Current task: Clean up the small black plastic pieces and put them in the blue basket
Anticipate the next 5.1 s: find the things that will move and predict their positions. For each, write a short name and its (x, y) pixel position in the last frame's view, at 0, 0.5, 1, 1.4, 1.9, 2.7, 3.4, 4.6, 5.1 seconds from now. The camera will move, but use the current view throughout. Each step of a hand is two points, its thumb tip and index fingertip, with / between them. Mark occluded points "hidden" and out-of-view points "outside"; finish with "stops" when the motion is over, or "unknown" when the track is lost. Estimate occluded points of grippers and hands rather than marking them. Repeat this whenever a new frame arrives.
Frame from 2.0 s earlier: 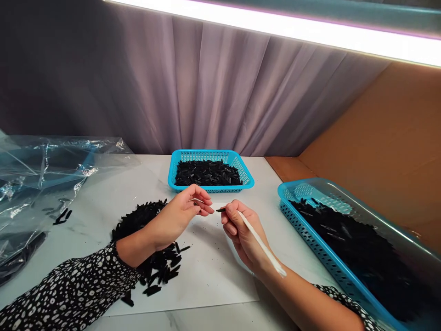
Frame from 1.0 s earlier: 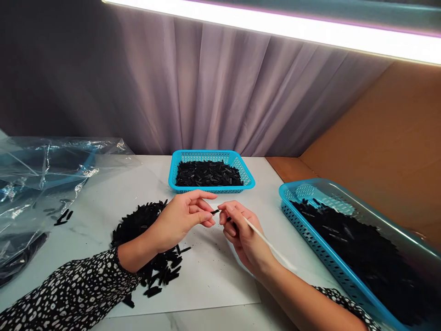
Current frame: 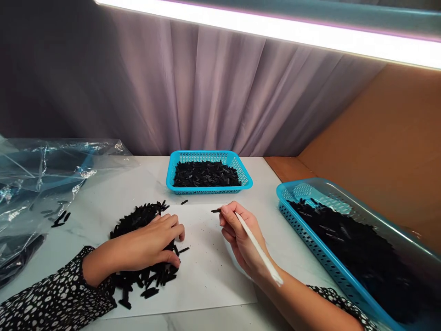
white-handled craft knife: (254, 241) (260, 234) (262, 220) (210, 246) (206, 250) (240, 231) (251, 228) (251, 237) (253, 236)
handful of black plastic pieces: (169, 246) (177, 248) (187, 214) (190, 214) (190, 210) (189, 213) stops
left hand: (178, 261)/(180, 249) (172, 252)/(171, 257) (199, 203)/(190, 213) (206, 202)/(198, 214) (202, 202)/(198, 214) (208, 208)/(203, 220) (208, 207)/(199, 219) (207, 207)/(201, 213) (208, 207)/(203, 213)
right hand: (221, 204)/(226, 220) (223, 206)/(227, 222) (219, 201)/(217, 209) (192, 216)/(202, 219) (189, 222)/(194, 226) (212, 203)/(215, 215) (211, 207)/(216, 221) (211, 209)/(207, 210) (211, 208)/(209, 209)

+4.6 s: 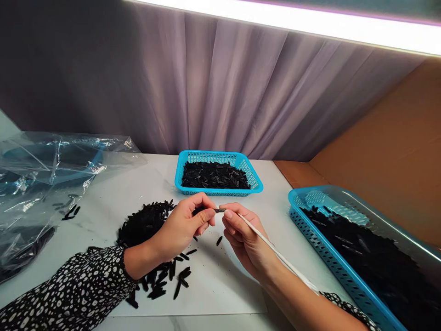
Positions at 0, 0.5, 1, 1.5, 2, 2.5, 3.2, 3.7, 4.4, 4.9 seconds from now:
white-handled craft knife: (267, 243) (268, 242) (279, 247) (268, 179) (273, 266) (258, 268) (248, 270) (239, 270) (248, 269) (244, 272)
handful of black plastic pieces: (198, 211) (198, 213) (197, 212) (195, 214) (194, 216) (196, 218) (198, 234) (197, 237) (198, 242) (198, 241)
small black plastic piece: hidden hidden (218, 209) (213, 209) (211, 211) (213, 216) (210, 219) (211, 221) (212, 223) (212, 226)
left hand: (219, 208)/(212, 214) (220, 208)/(215, 214) (216, 206)/(210, 215) (212, 206)/(205, 215) (209, 208)/(203, 217) (210, 210)/(207, 219) (214, 210)/(207, 225) (215, 214)/(206, 225) (216, 217)/(207, 230) (216, 216)/(208, 231)
right hand: (224, 211)/(219, 212) (224, 210)/(220, 211) (235, 202)/(226, 205) (243, 154)/(224, 160) (224, 223)/(228, 222) (222, 229)/(218, 233) (225, 235)/(217, 240) (227, 243)/(215, 242) (233, 230)/(222, 234) (231, 239)/(221, 250)

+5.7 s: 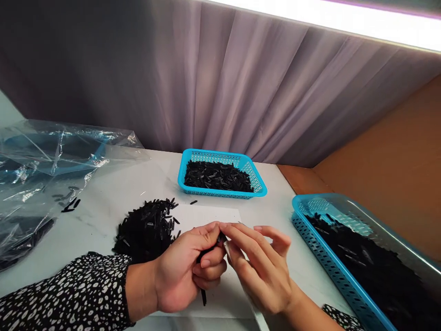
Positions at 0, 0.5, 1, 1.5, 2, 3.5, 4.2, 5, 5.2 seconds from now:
white-handled craft knife: (253, 303) (255, 283) (253, 285) (259, 309) (275, 284) (284, 268) (255, 272) (259, 273) (246, 265)
handful of black plastic pieces: (204, 254) (202, 248) (202, 247) (203, 250) (202, 253) (203, 255) (208, 233) stops
small black plastic piece: (222, 237) (219, 232) (217, 234) (218, 235) (220, 232) (221, 231) (225, 229) (230, 227) (225, 221)
left hand: (219, 225)/(223, 238) (220, 219)/(216, 235) (218, 221)/(216, 234) (221, 226)/(222, 236) (225, 222)/(210, 241) (224, 218)/(213, 242) (238, 228)/(222, 243) (223, 220)/(224, 227) (223, 214)/(217, 231)
right hand: (233, 250)/(226, 257) (238, 245)/(230, 257) (239, 254)/(226, 256) (236, 247)/(228, 263) (245, 244)/(244, 256) (243, 224)/(244, 231) (230, 231)/(228, 236) (234, 229)/(234, 227) (230, 224)/(228, 223)

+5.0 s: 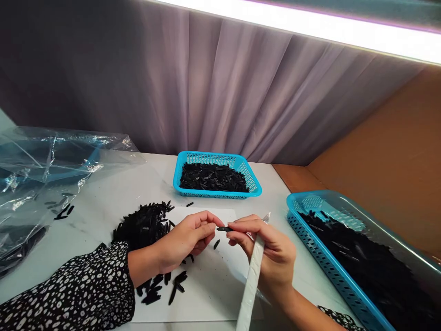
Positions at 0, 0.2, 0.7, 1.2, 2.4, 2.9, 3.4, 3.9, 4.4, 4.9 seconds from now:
white-handled craft knife: (252, 274) (241, 267) (242, 270) (233, 264) (237, 272) (271, 232) (233, 276) (252, 249) (248, 246) (251, 260)
handful of black plastic pieces: (201, 234) (201, 234) (201, 233) (200, 230) hidden (200, 213) (199, 220) (197, 228) (190, 220) (191, 222)
small black plastic piece: (216, 245) (216, 245) (216, 245) (216, 245) (216, 245) (216, 245) (211, 247) (219, 224) (209, 218) (207, 222)
small black plastic piece: (224, 229) (220, 224) (218, 224) hidden (215, 227) (259, 192) hidden hidden hidden hidden
left hand: (218, 222)/(219, 229) (217, 216)/(212, 234) (216, 221)/(214, 235) (219, 223)/(213, 236) (212, 222)/(211, 238) (206, 225)/(206, 215) (195, 194)/(188, 216) (219, 230)/(222, 219) (208, 217)/(209, 219) (212, 220)/(210, 222)
right hand: (228, 231)/(227, 229) (224, 226)/(222, 225) (220, 225)/(219, 227) (219, 227)/(216, 228) (220, 228)/(218, 230) (266, 197)/(264, 196) (220, 244)/(216, 242) (220, 223)/(216, 226) (212, 219)/(206, 218) (213, 223)/(211, 222)

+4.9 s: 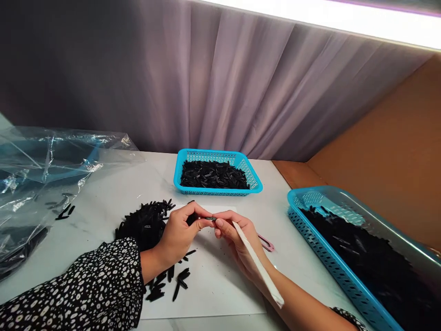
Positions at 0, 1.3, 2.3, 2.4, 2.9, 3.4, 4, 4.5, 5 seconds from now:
white-handled craft knife: (254, 256) (211, 272) (229, 255) (231, 255) (252, 244) (254, 245) (258, 245) (233, 189) (275, 262)
handful of black plastic pieces: (192, 219) (187, 215) (194, 216) (195, 218) (198, 216) (198, 217) (196, 215) (196, 228) (193, 226)
small black plastic piece: hidden (197, 231) (216, 216) (215, 215) (222, 212) (220, 214) (220, 214) hidden hidden
left hand: (213, 217)/(211, 218) (194, 193)/(193, 203) (215, 215)/(213, 217) (215, 214)/(213, 218) (214, 216)/(212, 207) (217, 215)/(218, 213) (216, 212)/(218, 213) (215, 211)/(210, 223) (213, 209)/(205, 220)
right hand: (215, 219)/(212, 219) (191, 239)/(199, 234) (215, 218)/(216, 212) (217, 216)/(216, 216) (227, 206)/(222, 211) (227, 207)/(222, 212) (225, 205)/(222, 214) (223, 168)/(227, 167) (232, 220)/(219, 203)

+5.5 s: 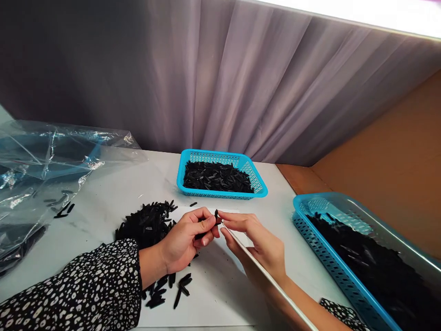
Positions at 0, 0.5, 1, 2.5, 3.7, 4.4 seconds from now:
white-handled craft knife: (265, 272) (262, 272) (282, 276) (259, 259) (249, 254) (261, 251)
handful of black plastic pieces: (201, 234) (201, 229) (202, 231) (201, 214) (200, 214) (201, 218)
small black plastic piece: (216, 215) (216, 215) (219, 219) (224, 218) (219, 217) (225, 217)
left hand: (221, 215)/(210, 227) (223, 219)/(212, 231) (224, 218)/(216, 230) (216, 215)/(214, 206) (213, 217)/(214, 207) (218, 215)/(216, 214)
right hand: (224, 231)/(220, 229) (225, 230)/(221, 231) (235, 218)/(233, 221) (229, 217)/(225, 221) (224, 217)/(220, 217) (231, 210)/(229, 222)

